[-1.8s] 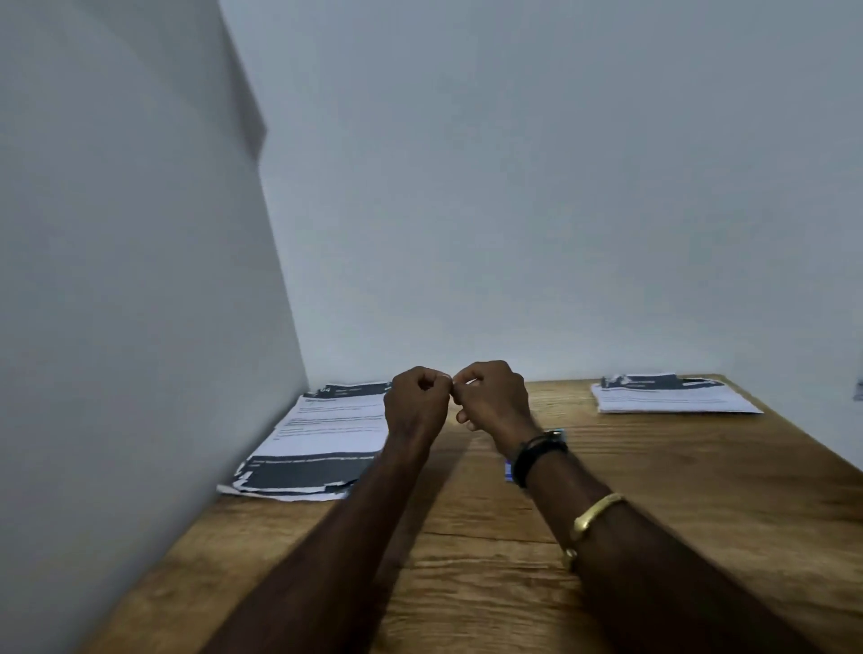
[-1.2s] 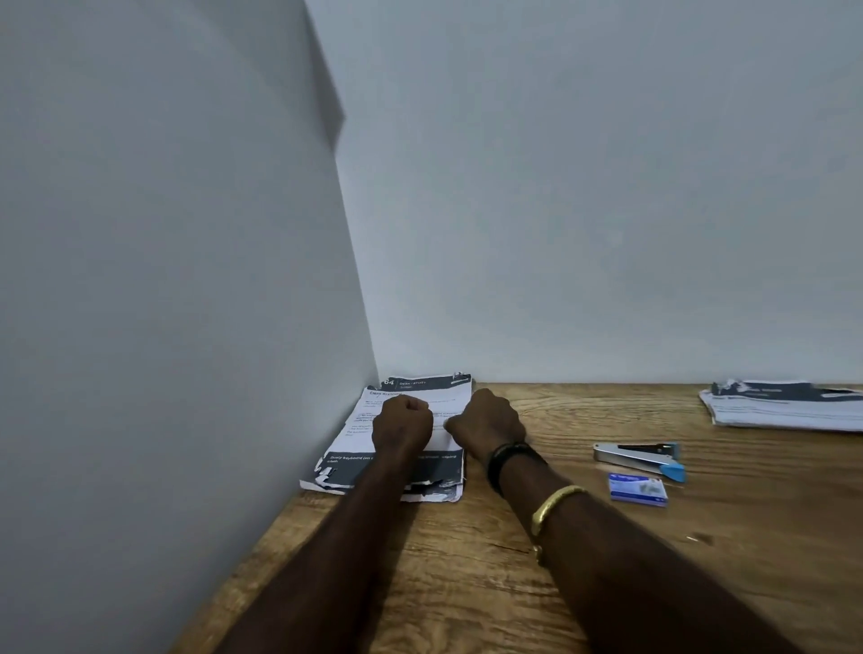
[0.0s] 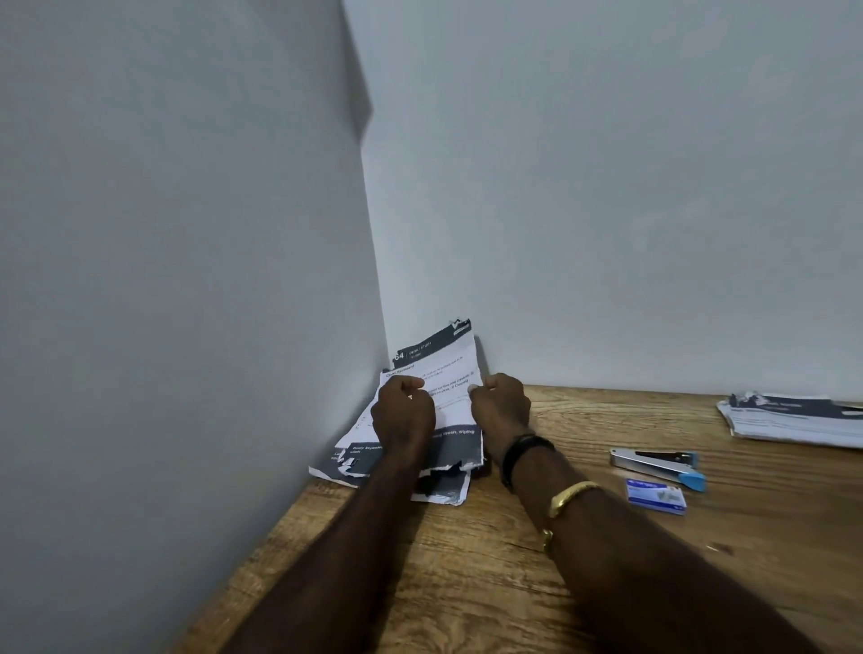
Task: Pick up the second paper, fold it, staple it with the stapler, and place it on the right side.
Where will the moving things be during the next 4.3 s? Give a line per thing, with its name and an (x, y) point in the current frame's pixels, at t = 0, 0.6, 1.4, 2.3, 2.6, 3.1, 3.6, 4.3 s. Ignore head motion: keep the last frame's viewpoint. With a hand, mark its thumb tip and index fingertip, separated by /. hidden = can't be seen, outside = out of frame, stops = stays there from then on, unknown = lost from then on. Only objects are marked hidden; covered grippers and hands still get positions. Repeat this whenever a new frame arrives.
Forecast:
printed paper marked 04: (434, 398) (518, 372) (647, 437) (644, 356) (634, 388) (625, 404) (632, 436) (638, 440)
silver and blue stapler: (657, 467) (657, 467) (657, 467) (657, 467) (657, 467) (656, 465) (653, 397) (620, 342)
left hand: (416, 397)/(422, 382) (467, 363)/(475, 355) (567, 401)/(570, 389) (571, 368)/(559, 349) (576, 417)/(578, 373) (567, 428)/(576, 382) (574, 440)/(591, 398) (587, 433)/(602, 396)
right hand: (472, 387)/(472, 393) (573, 371)/(572, 375) (715, 404)/(721, 364) (741, 357)/(731, 376) (706, 397)/(707, 393) (671, 481)/(662, 454) (666, 418)/(660, 420) (619, 358)/(613, 352)

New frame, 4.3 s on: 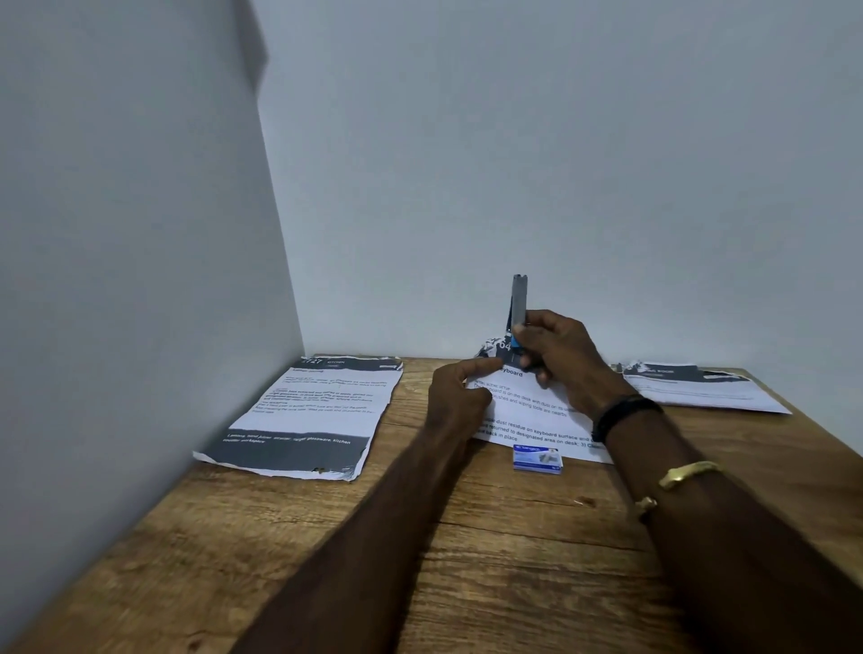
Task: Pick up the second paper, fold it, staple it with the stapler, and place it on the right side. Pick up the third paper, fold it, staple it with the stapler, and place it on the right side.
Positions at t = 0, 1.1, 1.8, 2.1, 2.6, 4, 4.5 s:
printed paper marked 04: (529, 407) (511, 377) (485, 362) (500, 364) (562, 340) (664, 385) (697, 385)
silver and blue stapler: (518, 314) (518, 312) (523, 435) stops
left hand: (483, 403)/(500, 367) (460, 390)/(464, 352) (446, 387)/(438, 355) (461, 394)/(454, 358) (566, 386)/(528, 352) (676, 394)/(642, 369) (555, 333)/(549, 358)
right hand: (515, 330)/(512, 325) (517, 333)/(521, 321) (530, 419)/(543, 407) (548, 376)/(554, 363) (614, 364)/(617, 351) (726, 393)/(728, 392) (567, 353)/(565, 358)

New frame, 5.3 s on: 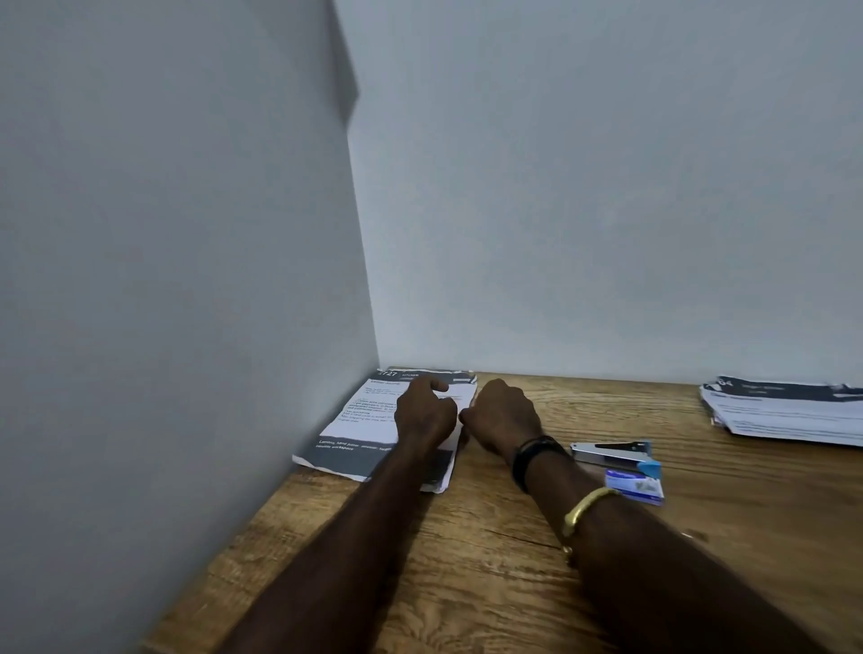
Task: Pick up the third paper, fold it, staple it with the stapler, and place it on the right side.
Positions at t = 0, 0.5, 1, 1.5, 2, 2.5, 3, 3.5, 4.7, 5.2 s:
printed paper marked 727: (388, 425) (408, 427) (497, 400) (595, 430) (610, 441) (622, 371) (597, 360) (572, 380) (601, 428) (603, 430)
silver and blue stapler: (615, 456) (615, 456) (615, 456) (615, 456) (615, 456) (615, 456) (615, 456) (610, 452) (593, 329) (576, 320)
left hand: (440, 409)/(445, 389) (435, 397)/(442, 382) (469, 378)/(473, 360) (537, 397)/(531, 385) (559, 406)/(559, 390) (543, 335)/(544, 332) (558, 386)/(545, 350) (541, 408)/(534, 361) (563, 408)/(563, 384) (565, 405)/(569, 384)
right hand: (467, 411)/(481, 401) (472, 394)/(473, 389) (567, 381)/(557, 367) (671, 388)/(666, 381) (680, 411)/(669, 400) (704, 331)/(705, 328) (682, 377)/(681, 370) (632, 449)/(617, 436) (591, 346)/(586, 338) (581, 339)/(576, 327)

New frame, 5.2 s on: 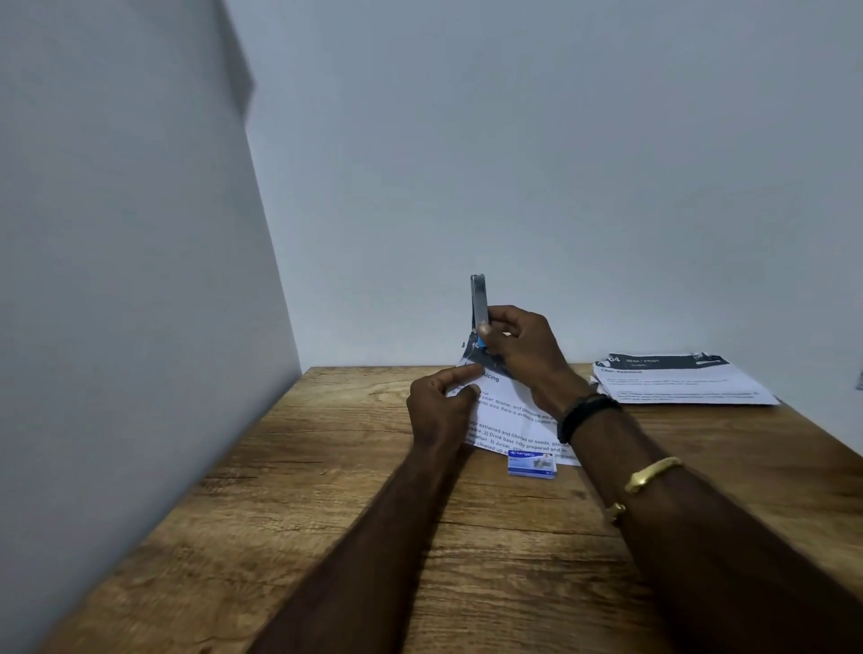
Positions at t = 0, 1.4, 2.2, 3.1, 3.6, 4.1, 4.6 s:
printed paper marked 727: (510, 411) (462, 369) (505, 364) (668, 357) (674, 371) (673, 372) (693, 382)
silver and blue stapler: (479, 310) (505, 408) (530, 438) stops
left hand: (473, 391)/(476, 371) (435, 382)/(415, 354) (473, 381)/(453, 358) (659, 386)/(612, 354) (666, 399)/(634, 375) (654, 390)/(634, 371) (586, 404)/(590, 385)
right hand: (483, 328)/(479, 317) (525, 419)/(509, 398) (538, 379)/(537, 374) (706, 383)/(702, 369) (711, 395)/(711, 396) (701, 398)/(697, 399) (617, 390)/(607, 394)

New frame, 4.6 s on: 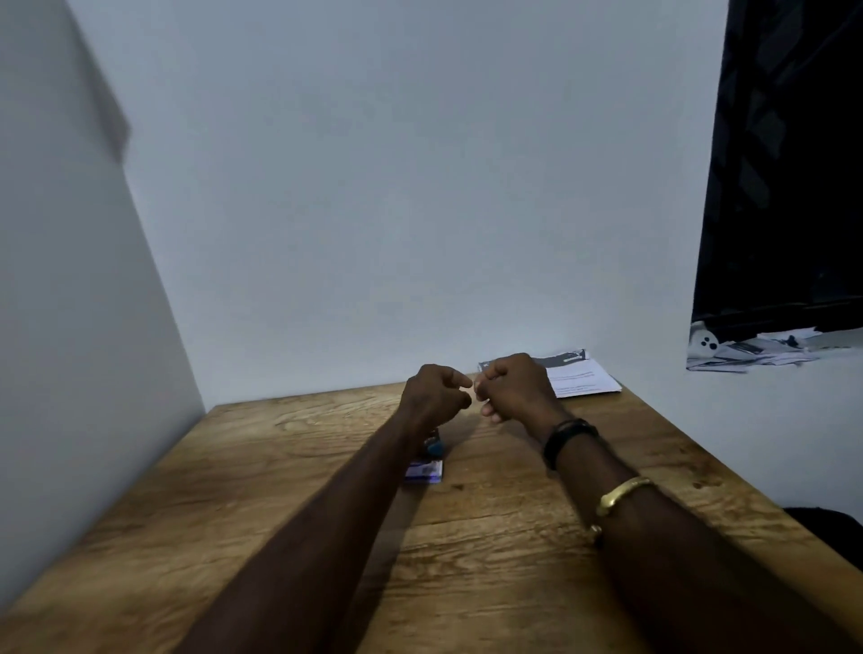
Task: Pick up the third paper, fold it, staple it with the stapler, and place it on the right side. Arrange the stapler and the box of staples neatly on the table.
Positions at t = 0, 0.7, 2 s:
silver and blue stapler: (431, 446) (410, 437) (405, 447)
small blue staple box: (423, 471) (423, 471) (438, 430)
left hand: (464, 404)/(467, 389) (421, 430)/(390, 426) (402, 423)/(384, 429)
right hand: (487, 390)/(478, 394) (435, 426)/(435, 429) (433, 435)/(452, 428)

